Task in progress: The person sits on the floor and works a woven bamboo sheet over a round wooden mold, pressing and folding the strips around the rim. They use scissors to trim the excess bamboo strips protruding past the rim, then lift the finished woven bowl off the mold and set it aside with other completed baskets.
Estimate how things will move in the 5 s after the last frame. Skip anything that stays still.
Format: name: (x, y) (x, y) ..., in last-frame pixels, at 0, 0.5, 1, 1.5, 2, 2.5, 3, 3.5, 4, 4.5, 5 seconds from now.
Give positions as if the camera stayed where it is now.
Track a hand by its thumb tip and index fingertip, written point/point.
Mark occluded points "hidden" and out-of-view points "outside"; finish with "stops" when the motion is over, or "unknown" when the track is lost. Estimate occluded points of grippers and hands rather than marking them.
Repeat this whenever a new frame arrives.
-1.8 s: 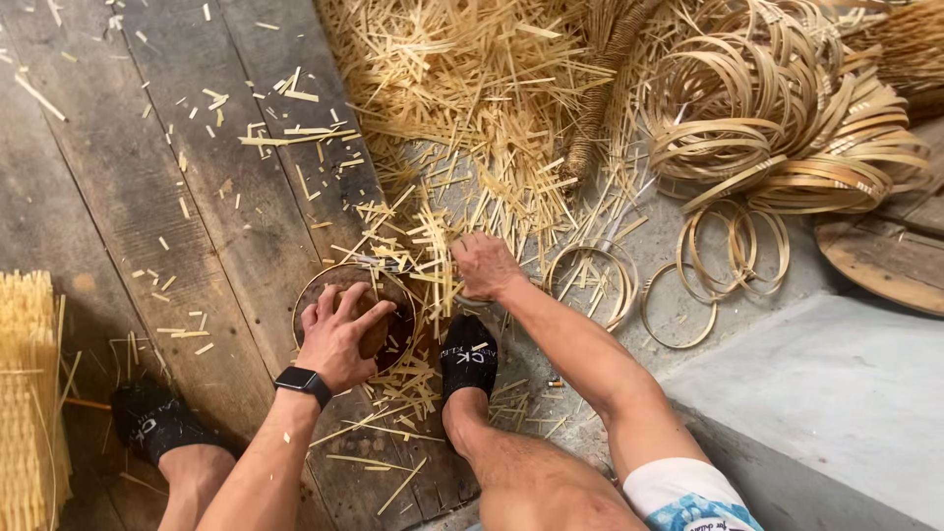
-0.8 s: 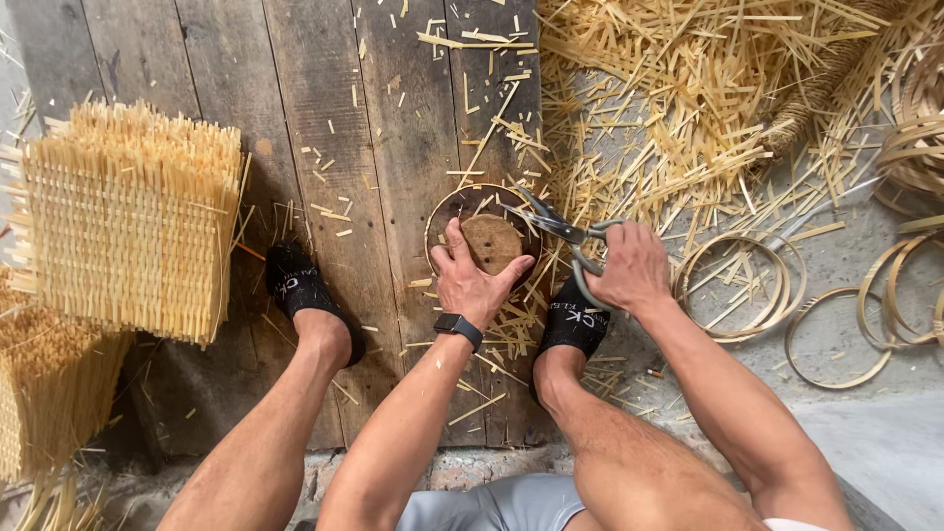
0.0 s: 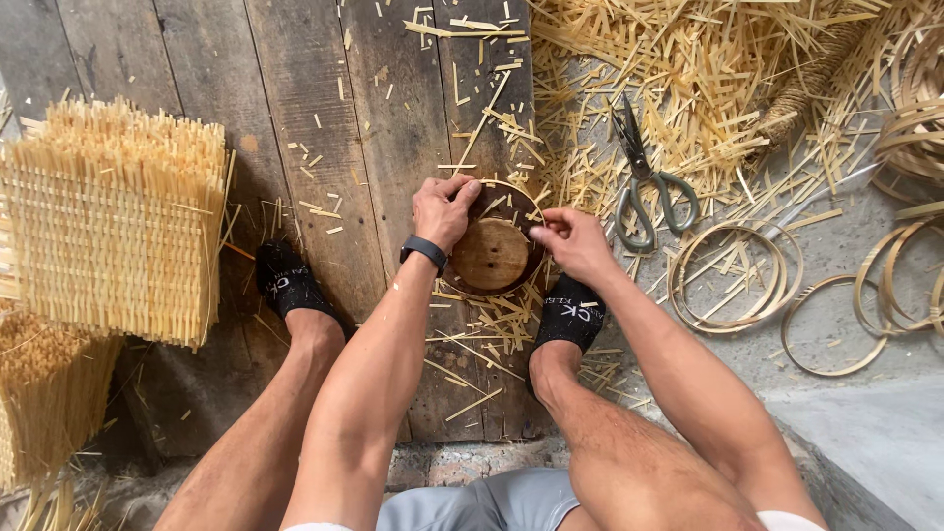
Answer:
round dark wooden mold: (490, 243) (491, 242) (495, 239) (489, 225) (512, 245) (499, 244) (577, 234) (517, 233) (467, 214) (466, 214) hidden
shallow woven bamboo bowl: (490, 239) (491, 239) (494, 240) (487, 224) (507, 233) (485, 221) (439, 253) hidden hidden hidden hidden
woven bamboo sheet / bowl: hidden hidden hidden hidden hidden hidden hidden (69, 236) (69, 236) (42, 226) (470, 212)
left hand: (478, 181)/(472, 175) (466, 184)/(453, 163) (445, 234)/(441, 234) (460, 258)/(464, 259) (481, 280)/(465, 247) (453, 200)/(467, 196) (390, 261)/(396, 273) (471, 213)/(481, 229) (240, 222)/(150, 184) (95, 224)/(69, 190) (486, 304)/(477, 255)
right hand: (537, 235)/(544, 223) (536, 231)/(547, 229) (544, 244)/(546, 246) (529, 254)/(530, 258) (510, 259)/(510, 236) (499, 268)/(515, 235) (591, 258)/(576, 233) (569, 250)/(510, 231) (500, 241)/(496, 244) (527, 237)/(522, 242) (521, 220)/(526, 211)

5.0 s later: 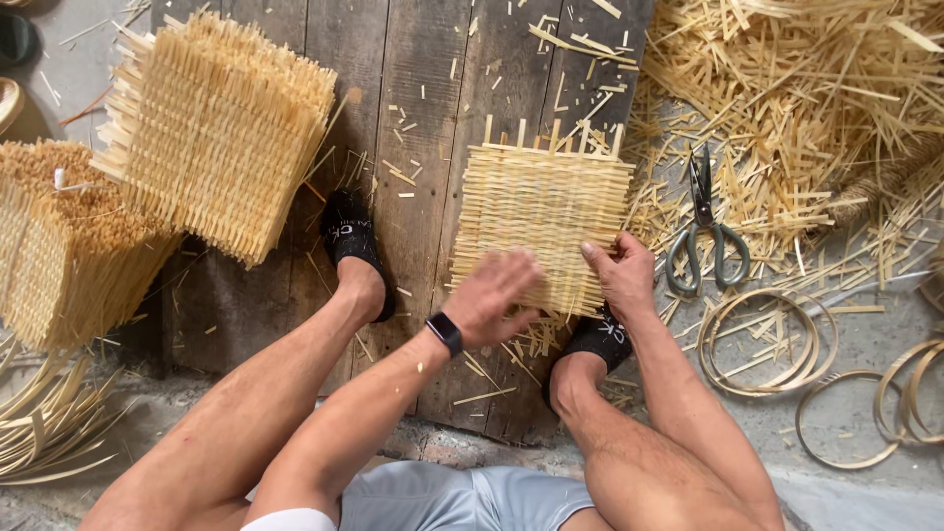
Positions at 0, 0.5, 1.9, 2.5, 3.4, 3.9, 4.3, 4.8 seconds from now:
woven bamboo sheet / bowl: (540, 224) (517, 232) (532, 242) stops
thin bamboo ring: (765, 341) (765, 341) (630, 407) (572, 233) (539, 238) stops
left hand: (531, 313)/(539, 264) (470, 238)/(448, 215) (650, 498)/(673, 349) (447, 201)/(496, 215) (475, 217)/(475, 199) (476, 224)/(467, 215) stops
right hand: (583, 245)/(589, 239) (620, 253)/(635, 245) (652, 423)/(638, 425) (665, 231)/(632, 228) (609, 242)/(614, 234) (592, 243)/(597, 230) stops

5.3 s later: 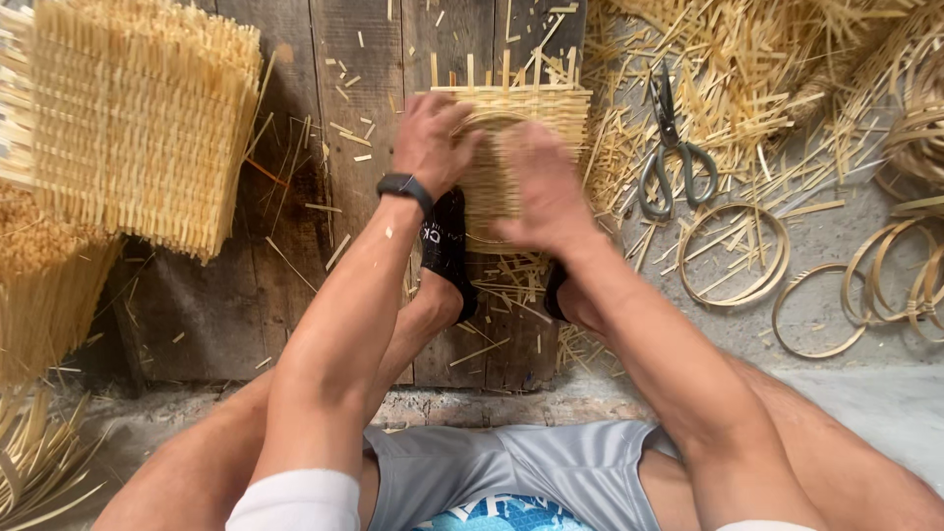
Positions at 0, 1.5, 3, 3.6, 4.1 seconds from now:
metal scissors with green handles: (670, 143) (670, 143) (587, 181) (589, 168) (585, 165)
woven bamboo sheet / bowl: (504, 165) (509, 173) (514, 174) stops
left hand: (476, 134)/(468, 109) (511, 111)/(500, 104) (543, 212)/(501, 136) (517, 222)/(525, 144) (535, 207)/(498, 140)
right hand: (497, 228)/(514, 145) (570, 82)/(558, 93) (591, 205)/(625, 182) (612, 174)/(628, 174) (595, 178)/(624, 167)

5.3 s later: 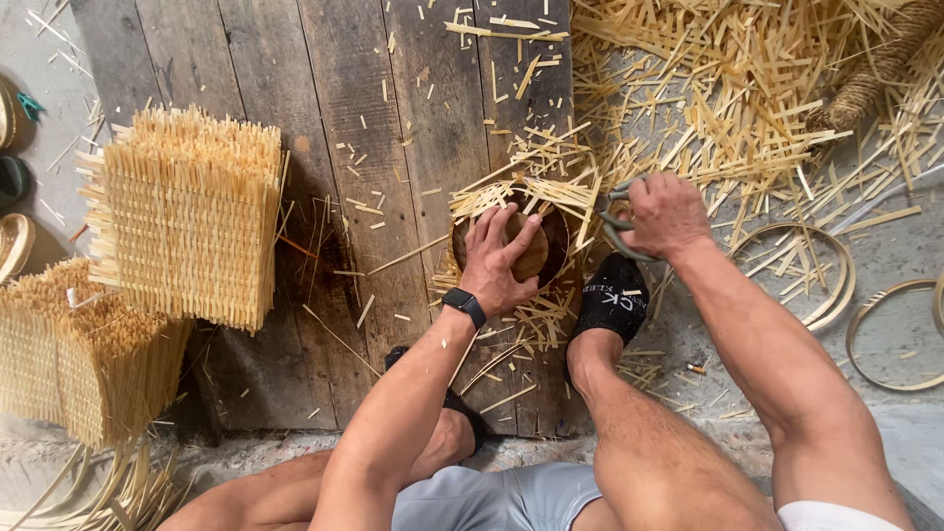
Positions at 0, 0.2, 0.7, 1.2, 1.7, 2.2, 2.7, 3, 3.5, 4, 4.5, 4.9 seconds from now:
metal scissors with green handles: (614, 215) (597, 211) (617, 210) (612, 208) (582, 203) (575, 202) (684, 169) (675, 163) stops
round dark wooden mold: (516, 245) (515, 248) (510, 239) (505, 238) (513, 239) (517, 239) (508, 245) (529, 251) (526, 246) (523, 244) (519, 234) (529, 224)
woven bamboo sheet / bowl: (515, 239) (514, 241) (510, 237) (506, 235) (513, 238) (517, 240) (508, 246) (527, 251) (525, 245) (525, 244) (522, 233) (520, 204)
left hand: (531, 285)/(543, 219) (517, 291)/(551, 236) (527, 280)/(519, 209) (538, 268)/(500, 200) (527, 277)/(536, 213) (516, 285)/(539, 218) (483, 195)/(470, 186) (528, 192)/(520, 184) (467, 202)/(457, 196) (472, 238)/(471, 236) (487, 253)/(494, 260) (496, 229)/(494, 202)
right hand: (611, 213)/(642, 203) (610, 201)/(638, 199) (618, 198)/(640, 202) (628, 199)/(638, 196) (617, 208)/(637, 193) (598, 207)/(632, 198) (653, 218)/(703, 183) (569, 235)/(578, 227) (575, 244)/(589, 239) (578, 244)/(578, 240) (565, 253)/(570, 262) (521, 243)/(558, 200)

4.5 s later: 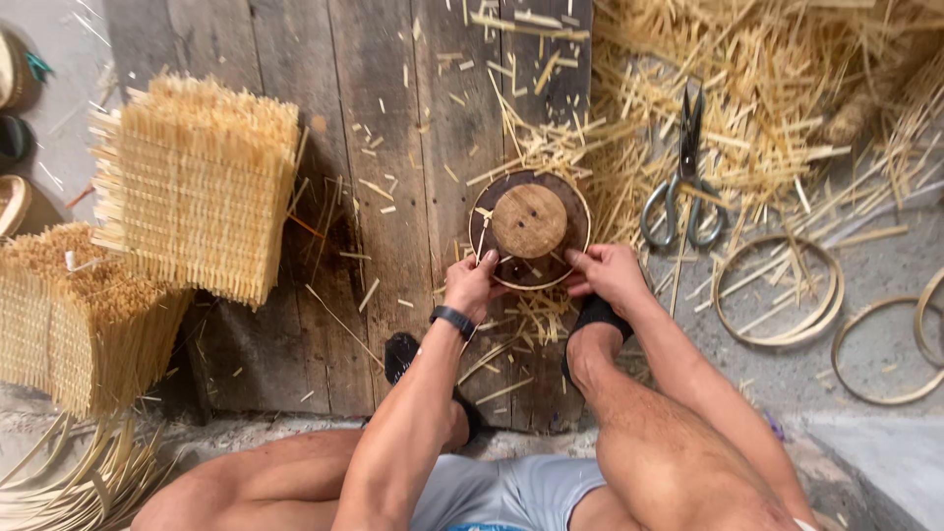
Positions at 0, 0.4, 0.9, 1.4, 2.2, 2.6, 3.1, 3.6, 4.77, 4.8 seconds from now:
round dark wooden mold: (529, 227) (547, 212) (595, 217) (546, 227) (492, 211) (495, 210) (488, 212) hidden hidden hidden
woven bamboo sheet / bowl: (529, 229) (536, 197) (468, 245) hidden hidden hidden hidden hidden hidden hidden
square woven bamboo sheet: hidden hidden (202, 189) (202, 189) (195, 172) (237, 158) (320, 140) (503, 211) (504, 228) (504, 228)
square woven bamboo sheet: hidden hidden hidden hidden hidden (191, 185) (200, 177) (200, 177) (273, 200) (274, 199)
left hand: (494, 246)/(499, 254) (512, 217)/(509, 192) (428, 243)/(427, 238) (511, 197)/(524, 218) (271, 222)/(226, 194) (319, 196)/(311, 191) (389, 208)/(387, 187) (448, 222)/(418, 210) (361, 218)/(322, 201) (360, 218)/(321, 201)
right hand: (570, 250)/(574, 260) (531, 235)/(569, 197) (633, 234)/(615, 209) (596, 216)/(560, 211) (555, 227)/(543, 225) (566, 226)/(556, 232) (595, 199)/(572, 200) (566, 223)/(577, 218) (759, 352)/(774, 329) (768, 354)/(780, 331)

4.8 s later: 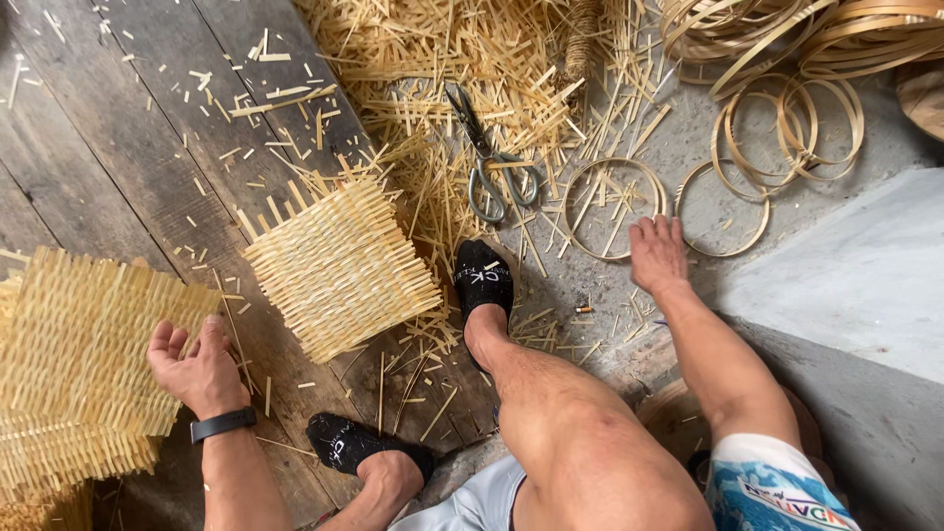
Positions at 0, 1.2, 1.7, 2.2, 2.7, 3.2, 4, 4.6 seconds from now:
thin bamboo ring: (615, 208) (506, 291) (398, 379) (242, 253) (300, 261) (302, 254) (340, 247) (354, 250)
left hand: (211, 319)/(166, 321) (407, 313)/(386, 278) (154, 321)/(259, 375) (83, 327)/(132, 327) (175, 268)/(195, 298) (193, 270)/(211, 292) (261, 267)/(254, 258) (292, 271)/(284, 265)
right hand: (630, 254)/(629, 232) (487, 238)/(448, 221) (266, 381)/(276, 361) (310, 178)/(298, 212) (333, 185)/(339, 223) (347, 180)/(342, 213) (380, 223)/(376, 211) (390, 217)/(392, 208)

